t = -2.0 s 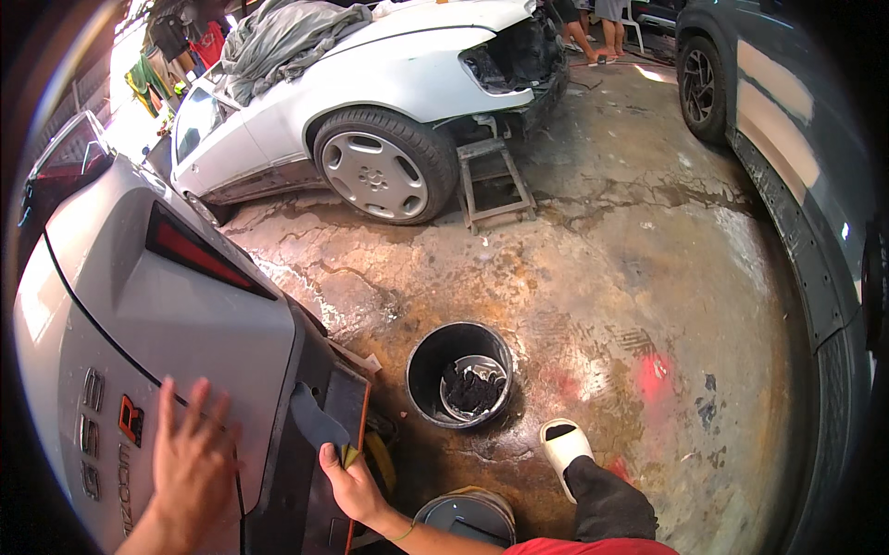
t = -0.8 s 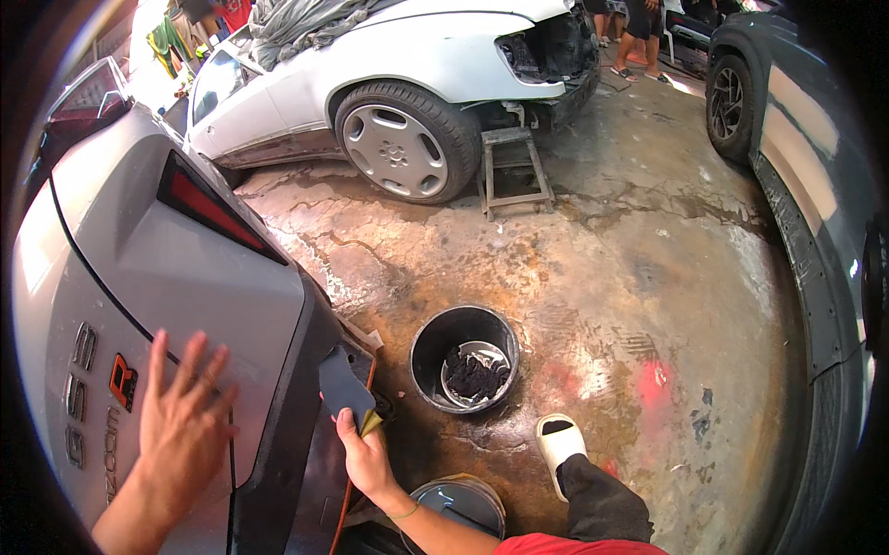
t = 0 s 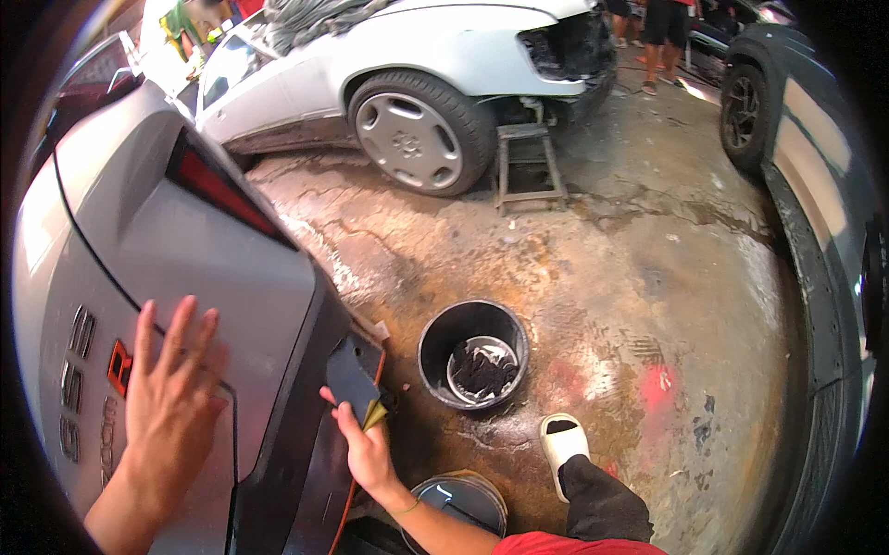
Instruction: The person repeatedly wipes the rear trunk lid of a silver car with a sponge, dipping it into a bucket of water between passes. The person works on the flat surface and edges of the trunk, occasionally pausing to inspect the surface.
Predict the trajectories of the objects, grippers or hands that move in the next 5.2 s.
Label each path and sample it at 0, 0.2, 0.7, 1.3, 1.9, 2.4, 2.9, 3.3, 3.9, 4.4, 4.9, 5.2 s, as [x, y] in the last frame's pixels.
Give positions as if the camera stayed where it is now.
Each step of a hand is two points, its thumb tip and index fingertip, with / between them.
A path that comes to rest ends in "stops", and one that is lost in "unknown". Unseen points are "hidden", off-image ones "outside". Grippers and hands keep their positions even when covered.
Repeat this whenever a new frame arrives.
dark gray and yellow sponge pad: [354, 382] [370, 371] [252, 443] [244, 420] [237, 391] [340, 375] [252, 423] [237, 457] [375, 410] [248, 464] [273, 387] [296, 329]
left hand: [226, 402]/[229, 358] [256, 434]/[264, 398] [196, 307]/[204, 262] [200, 313]/[202, 269] [206, 313]/[205, 273] [246, 419]/[265, 383] [205, 322]/[212, 273] [208, 320]/[211, 274] [234, 414]/[254, 360] [206, 343]/[209, 283] [204, 342]/[204, 283] [201, 343]/[212, 291]
right hand: [344, 403]/[332, 384] [363, 383]/[351, 386] [255, 479]/[260, 427] unknown

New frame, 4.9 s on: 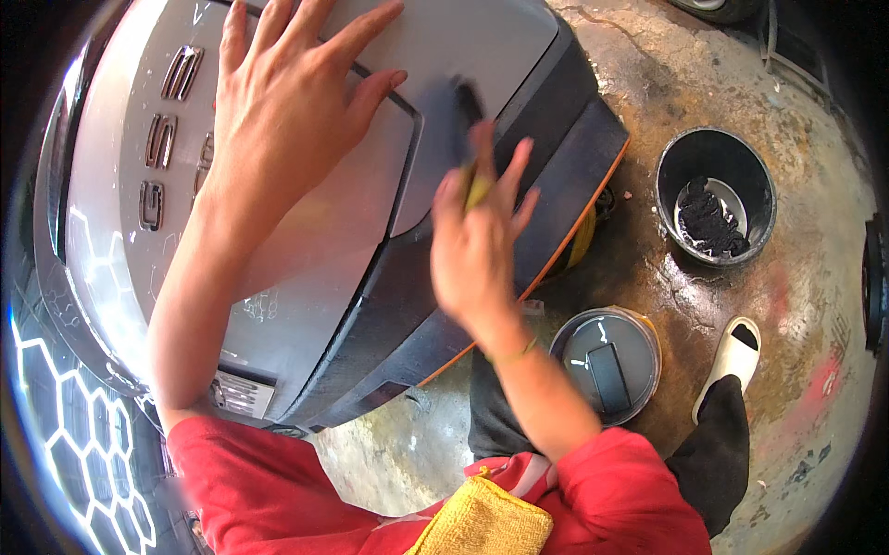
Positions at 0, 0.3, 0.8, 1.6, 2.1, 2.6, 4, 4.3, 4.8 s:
dark gray and yellow sponge pad: [469, 136] [515, 74] [505, 82] [519, 73] [443, 29] [279, 34] [482, 136] [444, 163] [435, 191]
left hand: [374, 70]/[377, 3] [370, 75]/[390, 11] [367, 79]/[388, 19] [382, 116]/[401, 62] outside outside [363, 37]/[374, 5] stops
right hand: [434, 188]/[478, 141] [481, 111]/[519, 83] [494, 88]/[523, 74] [513, 94]/[534, 62] [396, 81]/[431, 17] [316, 74]/outside [461, 182]/[485, 127] [416, 223]/[440, 141] [411, 238]/[429, 139]

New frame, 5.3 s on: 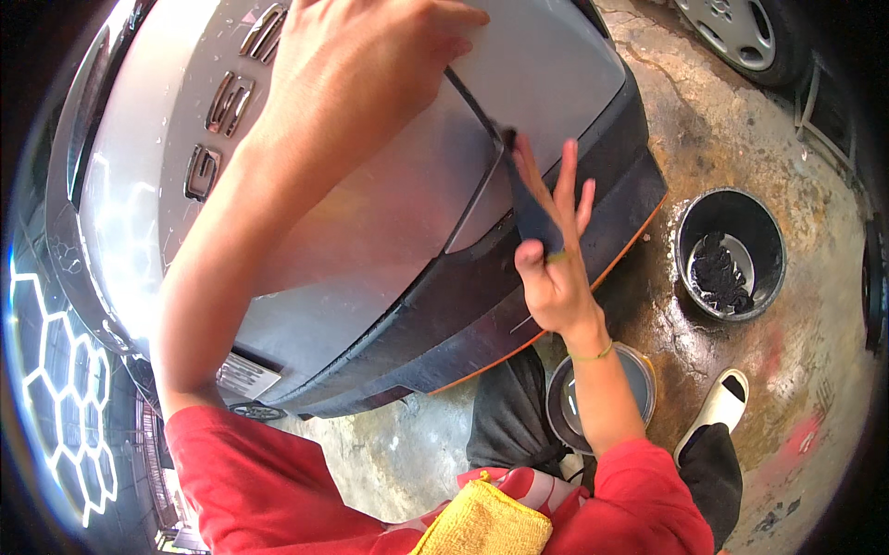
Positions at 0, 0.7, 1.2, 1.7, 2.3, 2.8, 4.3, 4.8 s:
dark gray and yellow sponge pad: [529, 205] [522, 176] [507, 147] [554, 170] [557, 64] [654, 136] [471, 218] [484, 226]
left hand: [448, 36]/[470, 15] [440, 36]/[471, 7] outside [407, 14]/outside outside [429, 38]/outside [465, 51]/outside outside
right hand: [505, 240]/[508, 143] [517, 208]/[544, 153] [467, 199]/[502, 121] [542, 203]/[558, 151] [491, 79]/[543, 39] [628, 137]/[626, 129] [449, 261]/[486, 190] [466, 270]/[495, 185]

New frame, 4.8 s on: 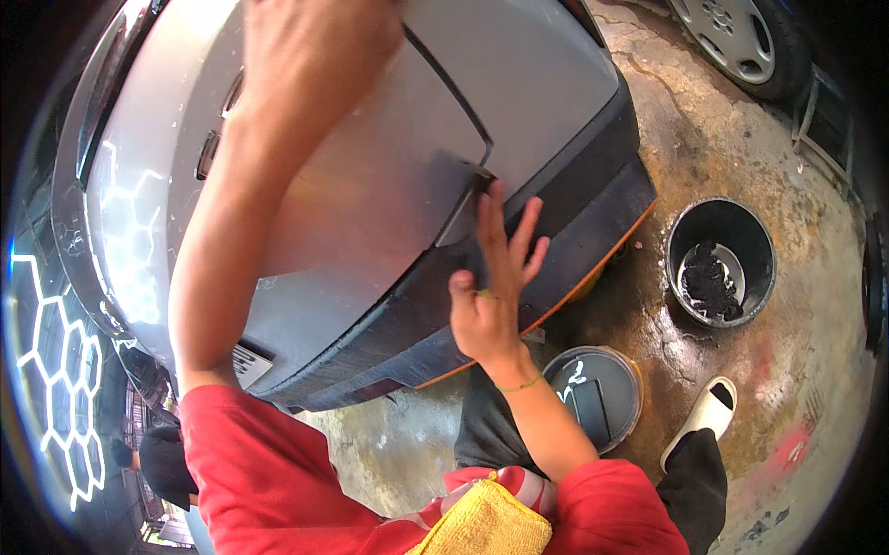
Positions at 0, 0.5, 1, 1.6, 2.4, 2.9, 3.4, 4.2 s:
dark gray and yellow sponge pad: [474, 222] [399, 48] [465, 68] [374, 10] [462, 62] [418, 46] [406, 52] [477, 79]
right hand: [454, 261]/[486, 184] [392, 131]/[411, 39] [434, 112]/[448, 30] [401, 81]/outside [502, 101]/[442, 24] [479, 73]/[403, 12] [461, 78]/[385, 12] [507, 95]/[440, 29]

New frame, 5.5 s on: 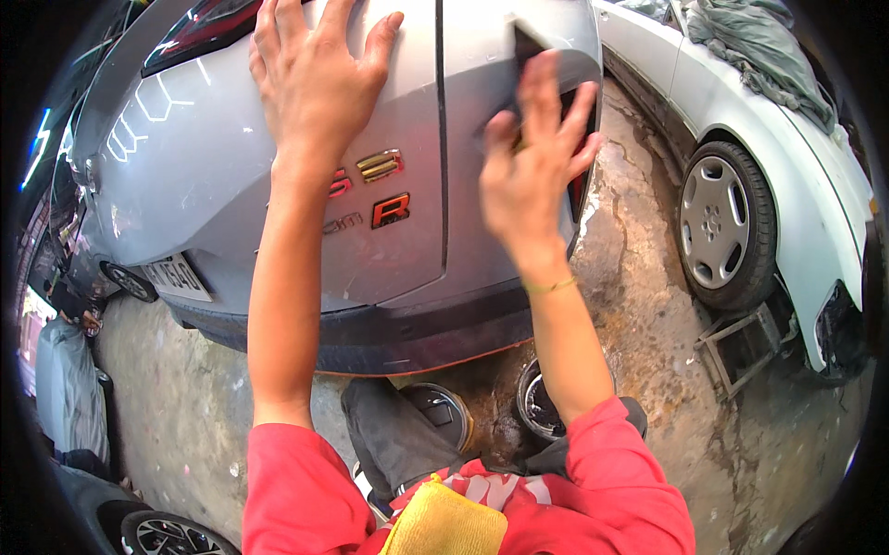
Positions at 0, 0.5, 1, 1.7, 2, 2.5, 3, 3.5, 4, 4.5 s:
dark gray and yellow sponge pad: [525, 80] [426, 128] [487, 88] [557, 79] [572, 67] [552, 75] [543, 75] [483, 100] [515, 96] [559, 81]
right hand: [466, 135]/[507, 65] [448, 159]/[465, 93] [474, 131]/[515, 69] [507, 99]/[557, 59] [507, 97]/[554, 51] [493, 108]/[547, 61] [494, 115]/[547, 63] [470, 135]/[514, 80] [491, 134]/[531, 85] [529, 107]/[572, 66]

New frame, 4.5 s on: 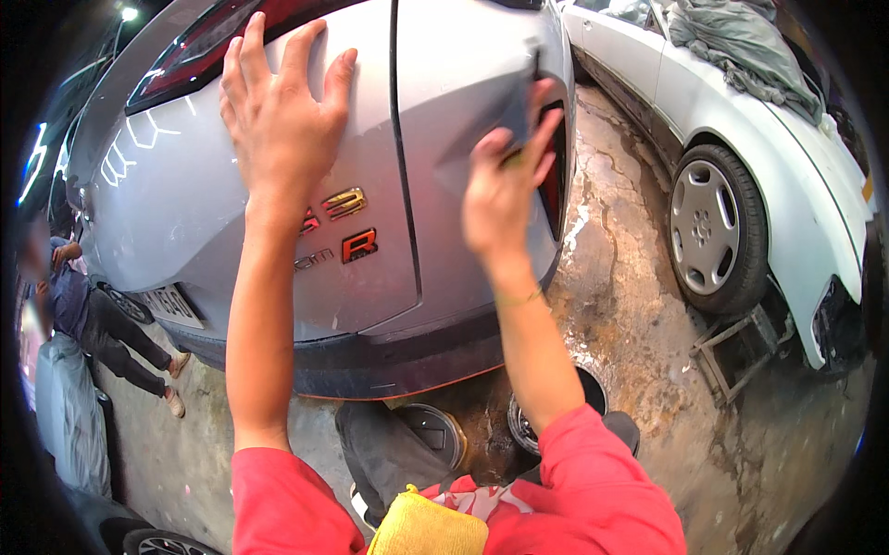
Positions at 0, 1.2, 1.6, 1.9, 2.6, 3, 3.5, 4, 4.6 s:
dark gray and yellow sponge pad: [520, 100] [514, 102] [529, 99] [541, 97] [627, 313] [624, 332] [617, 222] [502, 88] [645, 163]

